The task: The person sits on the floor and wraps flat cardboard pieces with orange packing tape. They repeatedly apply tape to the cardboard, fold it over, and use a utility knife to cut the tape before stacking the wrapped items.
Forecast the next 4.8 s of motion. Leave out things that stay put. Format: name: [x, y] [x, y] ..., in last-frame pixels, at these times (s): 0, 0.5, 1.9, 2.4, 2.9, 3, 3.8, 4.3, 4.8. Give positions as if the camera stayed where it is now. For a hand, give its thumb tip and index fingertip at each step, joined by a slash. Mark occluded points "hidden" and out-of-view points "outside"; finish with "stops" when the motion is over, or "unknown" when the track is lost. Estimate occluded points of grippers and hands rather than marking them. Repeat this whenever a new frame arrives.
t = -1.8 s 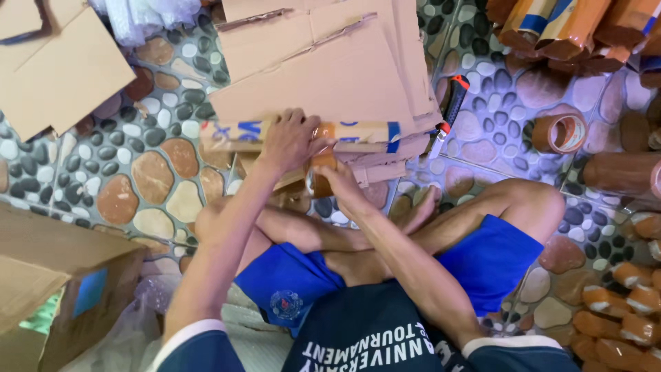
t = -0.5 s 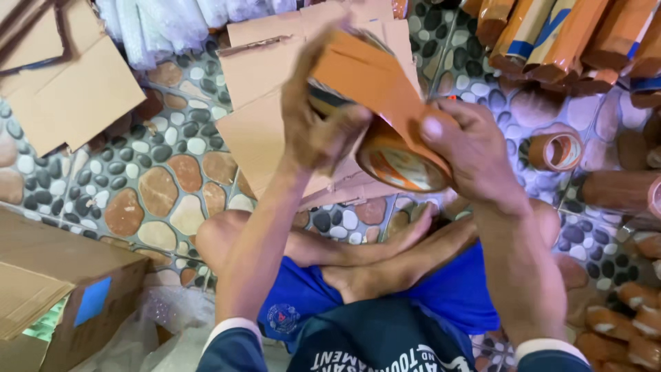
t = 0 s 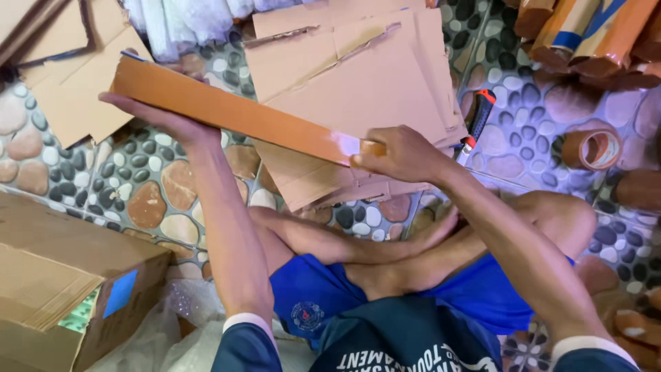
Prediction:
orange packing tape roll: [370, 157] [352, 147] [393, 163] [459, 190] [473, 198] [461, 198] stops
black and orange utility knife: [476, 124] [476, 124] [476, 124] [476, 124] [476, 124] [488, 122] [479, 217] [503, 137] [499, 132]
cardboard tube with blue print: [227, 114] [257, 109] [286, 136] [346, 175] [337, 200] [332, 209] [300, 200] [337, 221] [599, 72]
cardboard wrapper with blue S print: [346, 103] [346, 103] [346, 103] [346, 103] [346, 103] [346, 103] [346, 103] [346, 103] [342, 120]
left hand: [109, 100]/[156, 53] [330, 155]/[316, 116] [211, 93]/[179, 90] [427, 180]/[440, 160] [409, 206]/[430, 170] [405, 218]/[440, 186] [397, 218]/[433, 195] [394, 234]/[395, 177] [369, 183]/[354, 126]
right hand: [352, 154]/[377, 154] [339, 142]/[362, 152] [374, 164]/[401, 167] [442, 192]/[460, 190] [440, 172]/[449, 192] [451, 152]/[455, 159] [464, 219]/[474, 200] [506, 166]/[527, 137] [534, 201]/[579, 170]

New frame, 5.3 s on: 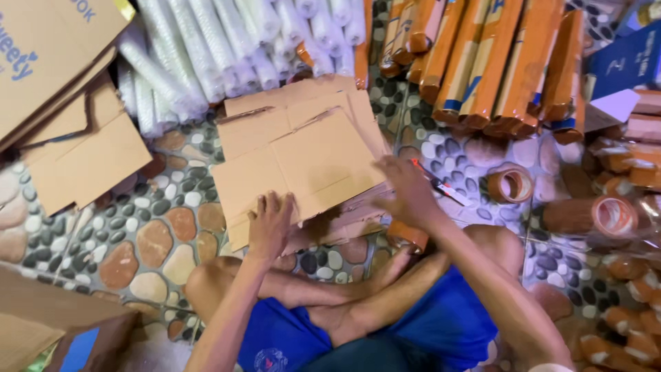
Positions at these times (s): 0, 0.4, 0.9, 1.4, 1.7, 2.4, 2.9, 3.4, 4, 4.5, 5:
cardboard wrapper with blue S print: [299, 176] [310, 180] [316, 171] [314, 184] [317, 198] [317, 201] [316, 184] [316, 186] [312, 181] stops
bubble-wrapped stick with orange tape: [362, 46] [362, 46] [362, 46] [362, 46] [362, 46] [375, 44] [307, 198] hidden hidden hidden hidden
left hand: [294, 224]/[292, 195] [285, 214]/[287, 190] [297, 201]/[299, 196] [321, 212]/[303, 199] [315, 218]/[302, 208] [303, 217]/[301, 207] [319, 214]/[307, 206] [310, 190]/[302, 186] [322, 198]/[302, 174] [318, 199]/[302, 157] [315, 196]/[303, 163]
right hand: [377, 198]/[379, 162] [340, 198]/[344, 191] [359, 192]/[353, 176] [340, 207]/[327, 184] [348, 95]/[349, 91] [369, 102]/[378, 90] [357, 196]/[338, 184] [338, 203]/[336, 175] [327, 189]/[336, 163] stops

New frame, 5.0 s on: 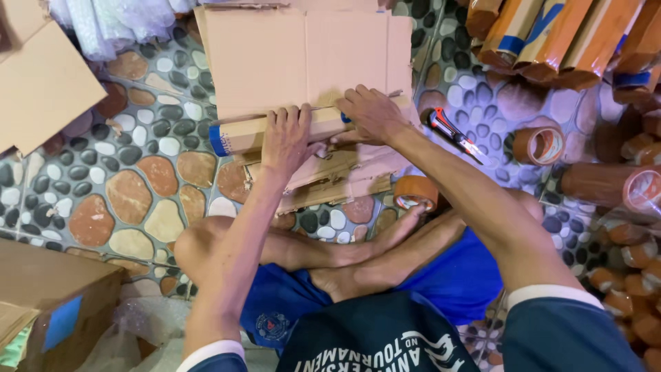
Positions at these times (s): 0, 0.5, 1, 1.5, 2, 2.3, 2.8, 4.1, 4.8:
orange packing tape roll: [416, 193] [422, 187] [333, 156] [331, 160] [329, 164] [329, 164] [325, 165] [345, 150] [339, 159]
left hand: [317, 147]/[305, 106] [319, 137]/[301, 102] [311, 128]/[303, 110] [314, 126]/[305, 109] [313, 128]/[305, 107] [307, 127]/[305, 106] [308, 122]/[306, 105] [338, 135]/[304, 107] [307, 132]/[305, 112]
right hand: [333, 143]/[341, 106] [422, 196]/[437, 177] [323, 175]/[349, 149] [335, 165]/[319, 124] [328, 164]/[311, 126] [327, 163]/[308, 132] [323, 159]/[303, 152] [391, 145]/[387, 149] [346, 130]/[348, 119]

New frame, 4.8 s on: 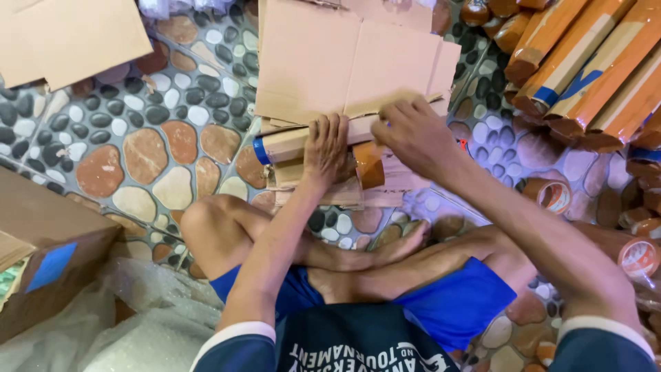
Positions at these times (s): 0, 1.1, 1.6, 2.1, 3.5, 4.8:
orange packing tape roll: [368, 165] [361, 149] [396, 178] [393, 221] [454, 165] [379, 215]
cardboard wrapper with blue S print: [349, 131] [347, 127] [354, 106] [377, 191] [344, 117] [273, 134]
left hand: [339, 134]/[342, 114] [335, 125]/[336, 112] [340, 143]/[333, 87] [364, 184]/[367, 164] [401, 150]/[430, 113] [344, 202]/[369, 164]
right hand: [379, 140]/[383, 130] [348, 152]/[370, 140] [383, 181]/[384, 166] [377, 206]/[385, 215] [449, 150]/[448, 158] [378, 216]/[387, 214]

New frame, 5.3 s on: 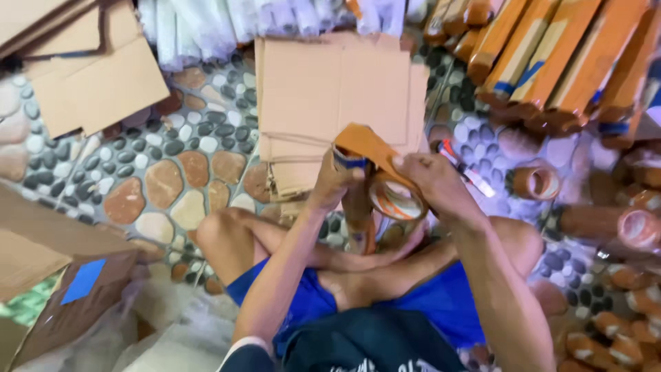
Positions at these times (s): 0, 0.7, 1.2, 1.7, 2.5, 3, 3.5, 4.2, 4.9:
orange packing tape roll: [398, 196] [360, 228] [363, 218] [423, 205] [420, 214] stops
black and orange utility knife: [463, 168] [463, 168] [463, 168] [463, 168] [488, 160] [442, 195] [465, 143] stops
cardboard wrapper with blue S print: [355, 186] [264, 204] [272, 199] [312, 205] [291, 204] [265, 203] [373, 133] [494, 114] [599, 98]
cardboard wrapper with blue arrow print: [336, 91] [336, 91] [336, 91] [336, 91] [336, 91] [336, 91] [336, 91] [327, 91] [336, 110]
left hand: [372, 173]/[363, 127] [183, 169]/[178, 164] [343, 214]/[356, 188] [392, 211]/[410, 180] [362, 228]/[395, 206] [337, 202]/[353, 176] [396, 75]/[390, 34] [301, 111]/[315, 102] [314, 136]/[324, 121]
right hand: [388, 157]/[396, 176] [347, 227]/[363, 230] [354, 218]/[371, 219] [413, 191]/[427, 199] [476, 174]/[481, 162] [431, 194]/[441, 185] [395, 247]/[417, 193] unknown

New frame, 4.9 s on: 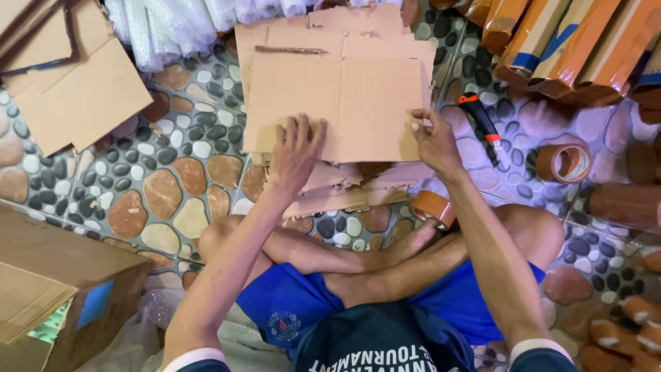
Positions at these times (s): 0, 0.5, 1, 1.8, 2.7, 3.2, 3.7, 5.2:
cardboard wrapper with blue arrow print: [336, 109] [344, 129] [341, 139] [347, 151] [339, 137] [338, 138] [332, 142] [335, 133]
bubble-wrapped stick with orange tape: hidden hidden hidden outside [339, 160] hidden hidden hidden
left hand: [313, 140]/[323, 124] [330, 169]/[337, 131] [330, 169]/[330, 162] [343, 171]/[335, 164] [346, 185]/[339, 175] [337, 152]/[328, 140] [340, 161]/[324, 138] [349, 143]/[329, 117]
right hand: [412, 129]/[416, 111] [367, 162]/[380, 155] [384, 168]/[380, 158] outside [411, 150]/[405, 136] [398, 137]/[403, 118] [371, 158]/[376, 125] [391, 170]/[403, 138]

